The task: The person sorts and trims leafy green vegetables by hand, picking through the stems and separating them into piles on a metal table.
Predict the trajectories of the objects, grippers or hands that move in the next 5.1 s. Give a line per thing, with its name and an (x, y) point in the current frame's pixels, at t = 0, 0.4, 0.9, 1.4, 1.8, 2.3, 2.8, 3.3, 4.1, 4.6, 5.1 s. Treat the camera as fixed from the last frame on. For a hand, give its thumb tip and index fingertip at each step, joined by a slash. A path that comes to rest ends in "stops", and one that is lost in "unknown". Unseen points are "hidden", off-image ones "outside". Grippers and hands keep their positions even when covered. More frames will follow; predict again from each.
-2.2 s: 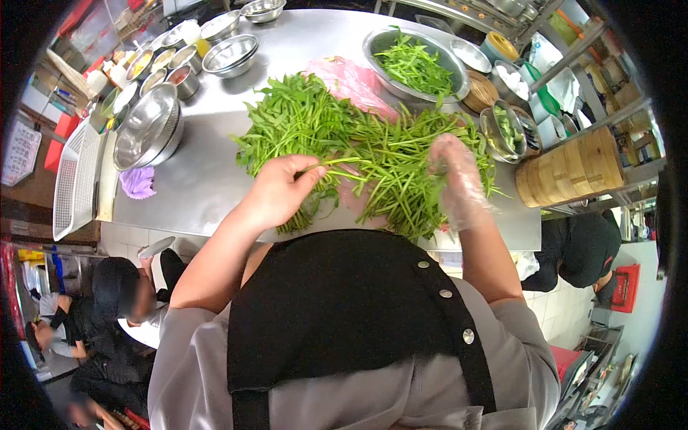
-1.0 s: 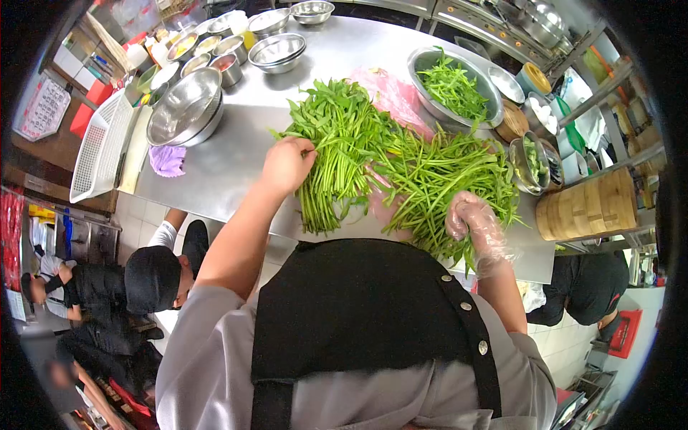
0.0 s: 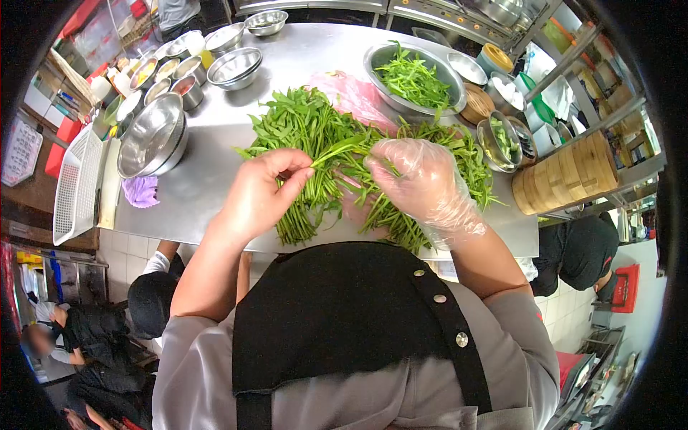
water spinach stalk: (331, 154) (343, 164) (329, 170) (344, 212) (352, 209) hidden hidden hidden hidden hidden hidden
water spinach stalk: hidden hidden hidden hidden hidden (281, 138) (287, 148) (331, 173) (352, 173) hidden hidden
small bunch of water spinach stalks: hidden hidden hidden hidden hidden hidden hidden hidden hidden (306, 133) (294, 102)
handful of plucked green leaves: hidden hidden hidden hidden (403, 233) (413, 240) (419, 230) (418, 230) (416, 230) (434, 243) (426, 239)
left hand: (309, 173)/(307, 168) (317, 183)/(315, 176) (306, 183)/(304, 176) (332, 221)/(332, 220) (338, 218)/(337, 216) (278, 145)/(271, 146) (276, 162)/(275, 160) (315, 185)/(319, 181) (350, 193)/(347, 186) (309, 141)/(302, 144) (272, 126)/(268, 124)
right hand: (373, 167)/(380, 155) (387, 162)/(386, 155) (433, 176)/(438, 171) (362, 220)/(365, 212) (395, 208)/(396, 210) (412, 221)/(413, 227) (402, 204)/(409, 203) (350, 183)/(350, 167) (410, 195)/(409, 200) (427, 211)/(427, 216) (422, 211)/(422, 217)

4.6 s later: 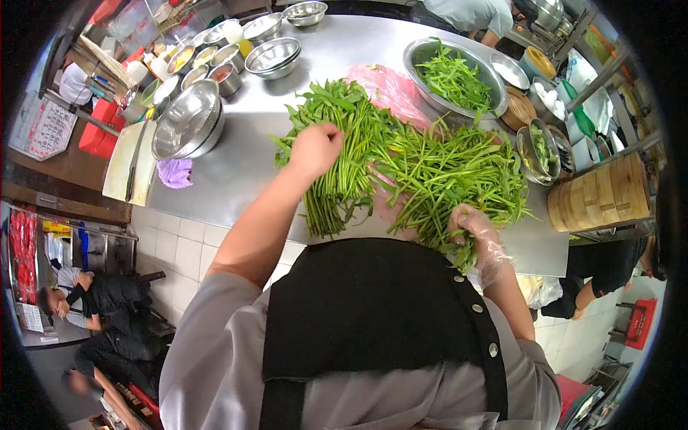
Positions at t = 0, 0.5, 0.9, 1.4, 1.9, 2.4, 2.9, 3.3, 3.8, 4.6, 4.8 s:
small bunch of water spinach stalks: (342, 127) (329, 95) (339, 96) (389, 167) (366, 197) (316, 182) (296, 153) (298, 157) (335, 177) hidden hidden
handful of plucked green leaves: (460, 252) (451, 248) (449, 252) (488, 217) (435, 226) (373, 216) (439, 205) (408, 219) (379, 231) (474, 97) (447, 70)
left hand: (344, 135)/(337, 137) (306, 118)/(302, 116) (303, 113)/(301, 113) (339, 176)/(335, 166) (326, 195)/(323, 184) (305, 177)/(305, 168) (278, 153)/(277, 143) (287, 159)/(290, 146) (316, 188)/(323, 180) (279, 145)/(283, 134) (253, 160)/(254, 150)
right hand: (457, 218)/(457, 223) (452, 217)/(451, 224) (446, 226)/(449, 229) (483, 192)/(489, 185) (414, 196)/(410, 181) (335, 173)/(335, 163) (416, 154)/(415, 153) (316, 187)/(322, 176) (376, 194)/(373, 201) (480, 55)/(484, 50) (443, 22)/(457, 16)

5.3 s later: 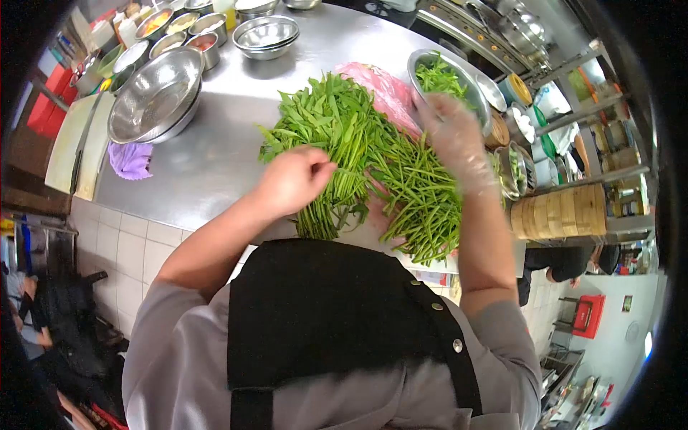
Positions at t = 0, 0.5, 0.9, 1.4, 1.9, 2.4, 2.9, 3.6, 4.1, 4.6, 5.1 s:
water spinach stalk: (337, 159) (321, 130) (333, 152) (336, 179) (429, 177) hidden hidden hidden hidden hidden hidden
water spinach stalk: hidden hidden hidden hidden hidden (345, 128) (329, 117) (342, 170) (334, 218) (355, 220) hidden
left hand: (330, 170)/(321, 167) (304, 149)/(299, 150) (303, 164)/(301, 163) (316, 183)/(313, 177) (410, 174)/(402, 166) (341, 141)/(330, 137) (293, 132)/(295, 128) (313, 178)/(315, 177) (333, 227)/(333, 221) (349, 226)/(350, 219) (395, 115)/(393, 102)
right hand: (424, 111)/(433, 97) (400, 208)/(403, 198) (419, 172)/(417, 162) (362, 189)/(360, 182) (397, 229)/(396, 232) (372, 240)/(374, 241) (397, 203)/(402, 199) (375, 169)/(377, 171) (352, 224)/(351, 219) (368, 215)/(368, 218) (373, 236)/(371, 238)

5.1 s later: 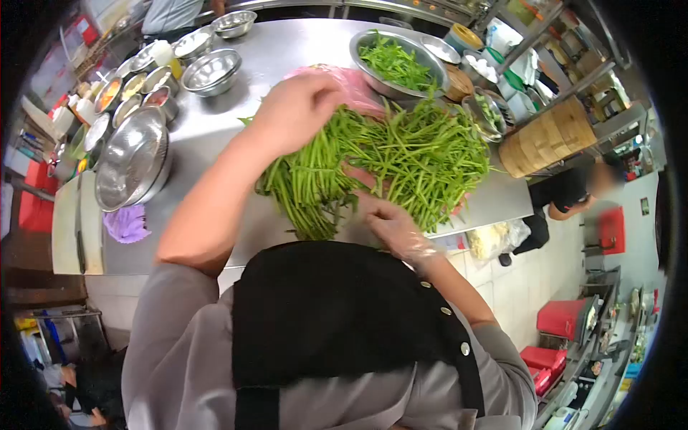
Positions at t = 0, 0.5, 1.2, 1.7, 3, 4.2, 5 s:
water spinach stalk: hidden (287, 133) (299, 158) (301, 164) hidden hidden hidden
water spinach stalk: hidden hidden hidden hidden hidden (318, 137) (304, 105)
handful of plucked green leaves: hidden hidden hidden hidden (392, 229) (383, 243) (367, 219)
left hand: (341, 99)/(336, 88) (271, 153)/(268, 152) (271, 161)/(270, 163) (285, 170)/(283, 166) (327, 140)/(313, 137) (317, 148)/(308, 144) (284, 127)/(283, 123)
right hand: (368, 220)/(367, 222) (360, 215)/(364, 218) (347, 162)/(349, 154) (325, 166)/(324, 165) (396, 205)/(394, 209) (373, 211)/(380, 220) (351, 193)/(345, 184)

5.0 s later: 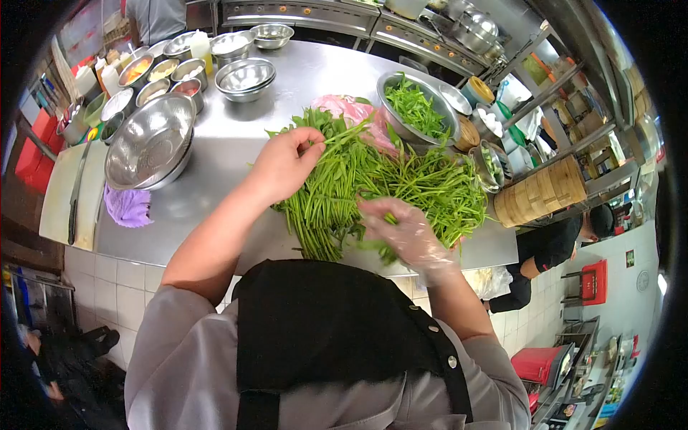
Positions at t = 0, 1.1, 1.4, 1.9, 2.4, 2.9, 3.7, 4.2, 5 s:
water spinach stalk: (342, 134) (334, 168) (338, 225) (399, 157) hidden hidden hidden hidden hidden
water spinach stalk: hidden hidden hidden hidden hidden hidden (370, 184) (312, 195) (361, 222)
handful of plucked green leaves: (381, 247) hidden hidden (394, 283) (434, 286) (437, 287) (430, 298) (417, 286) (391, 261)
left hand: (321, 150)/(318, 145) (314, 175)/(315, 165) (323, 231)/(324, 226) (393, 157)/(392, 151) (357, 177)/(353, 171) (415, 166)/(408, 159) (356, 195)/(354, 196) (286, 205)/(286, 202) (335, 226)/(335, 225)
right hand: (370, 222)/(365, 213) (368, 179)/(365, 168) (360, 228)/(360, 223) (397, 257)/(396, 267) (446, 266)/(442, 274) (445, 272)/(439, 276) (427, 276)/(426, 282) (334, 218)/(340, 208) (383, 242)/(387, 239)

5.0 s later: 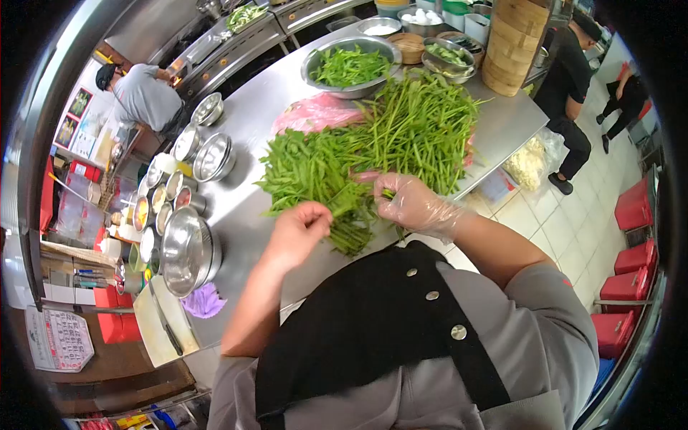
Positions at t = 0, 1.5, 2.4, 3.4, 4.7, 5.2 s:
water spinach stalk: hidden (303, 197) (298, 160) (322, 196) hidden hidden
left hand: (329, 220)/(330, 219) (305, 204)/(300, 206) (270, 187)/(273, 194) (315, 197)/(316, 205) (296, 200)/(291, 203) (280, 202)/(277, 203)
right hand: (375, 205)/(377, 200) (360, 79)/(356, 72) (346, 144)/(339, 137) (337, 197)/(343, 195) (413, 111)/(412, 98) (380, 142)/(377, 135)

